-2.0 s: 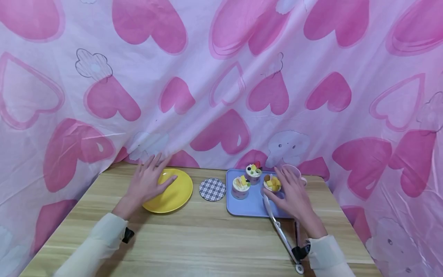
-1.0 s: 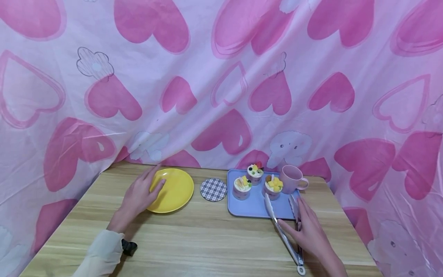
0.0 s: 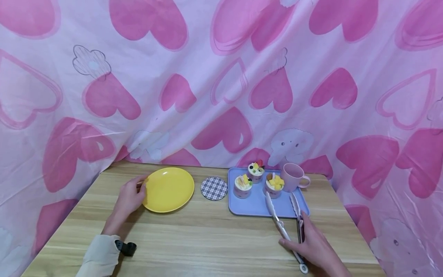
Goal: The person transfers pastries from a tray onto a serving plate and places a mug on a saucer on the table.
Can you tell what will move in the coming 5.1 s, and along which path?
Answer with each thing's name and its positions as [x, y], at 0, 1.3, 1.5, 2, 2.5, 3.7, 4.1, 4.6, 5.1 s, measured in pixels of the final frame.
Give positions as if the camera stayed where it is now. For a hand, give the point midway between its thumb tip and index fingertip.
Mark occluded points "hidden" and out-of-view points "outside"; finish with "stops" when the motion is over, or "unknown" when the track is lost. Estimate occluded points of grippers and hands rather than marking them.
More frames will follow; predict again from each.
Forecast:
metal tongs with white tips: [290, 228] [290, 211] [290, 210] [290, 208] [290, 207] [290, 207] [290, 205] [290, 198] [277, 191]
cupcake with mango and brown biscuit: [275, 185] [275, 185] [275, 185] [275, 185] [274, 185] [274, 183] [274, 182] [272, 175] [259, 168]
right hand: [294, 226] [299, 219] [300, 217] [300, 217] [299, 216] [300, 216] [300, 214] [299, 208] [287, 201]

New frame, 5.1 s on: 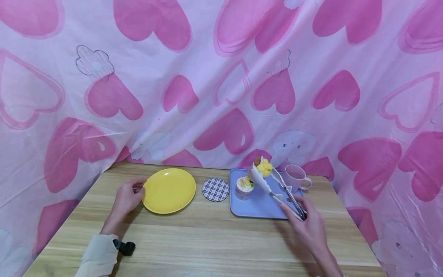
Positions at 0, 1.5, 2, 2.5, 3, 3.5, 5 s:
metal tongs with white tips: [280, 193] [240, 192] [231, 192] [222, 195] [212, 194] [208, 192] [193, 190]
cupcake with mango and brown biscuit: [262, 169] [220, 174] [211, 176] [204, 180] [196, 181] [191, 179] [176, 177]
right hand: [290, 203] [248, 200] [237, 201] [228, 202] [220, 201] [215, 198] [199, 195]

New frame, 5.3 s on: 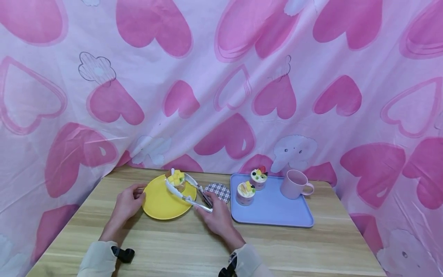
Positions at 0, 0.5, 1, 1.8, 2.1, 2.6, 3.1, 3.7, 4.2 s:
metal tongs with white tips: [192, 195] [193, 196] [196, 195] [206, 201] [214, 205] [228, 211] [244, 212] [258, 206] [261, 207]
right hand: [199, 200] [198, 202] [202, 201] [208, 207] [217, 213] [232, 220] [249, 221] [263, 215] [265, 215]

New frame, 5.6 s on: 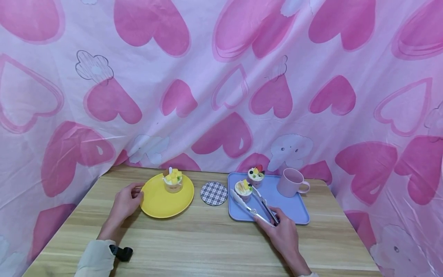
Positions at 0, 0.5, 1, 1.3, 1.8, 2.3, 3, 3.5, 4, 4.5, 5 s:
metal tongs with white tips: [258, 207] [258, 208] [258, 208] [257, 208] [254, 209] [245, 207] [225, 201] [213, 202] [202, 203] [198, 202] [195, 204]
cupcake with yellow fruit and one blueberry: [243, 190] [243, 190] [244, 189] [243, 189] [240, 189] [231, 188] [209, 181] [197, 183] [187, 187] [182, 188] [175, 192]
right hand: [263, 214] [263, 215] [264, 213] [262, 213] [258, 214] [249, 213] [228, 206] [217, 206] [207, 208] [202, 207] [200, 209]

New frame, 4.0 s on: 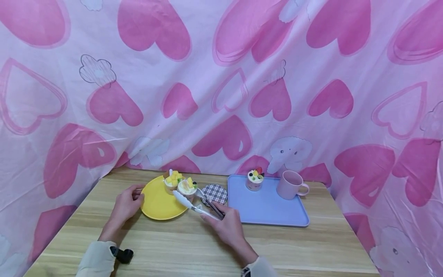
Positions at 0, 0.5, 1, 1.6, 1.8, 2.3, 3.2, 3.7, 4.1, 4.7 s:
metal tongs with white tips: [202, 205] [198, 204] [195, 205] [202, 210] [206, 210] [227, 210] [258, 205] [264, 202] [271, 200] [272, 202]
cupcake with yellow fruit and one blueberry: [188, 189] [183, 190] [175, 194] stops
right hand: [206, 210] [202, 209] [200, 210] [207, 215] [211, 216] [232, 215] [265, 211] [271, 208] [277, 206] [279, 209]

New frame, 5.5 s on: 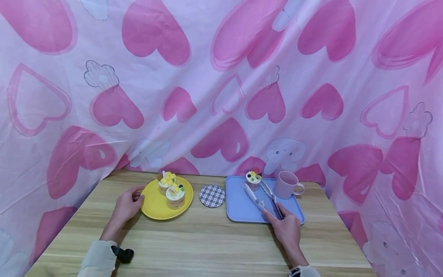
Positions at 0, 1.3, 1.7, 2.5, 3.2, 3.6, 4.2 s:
metal tongs with white tips: [267, 201] [266, 201] [261, 202] [250, 203] [238, 202] [229, 199] [218, 199]
cupcake with strawberry and blueberries: [253, 179] [251, 179] [245, 180] [235, 181] [221, 180] [212, 178] [200, 178]
right hand: [273, 208] [272, 207] [267, 208] [256, 209] [243, 208] [234, 206] [223, 205]

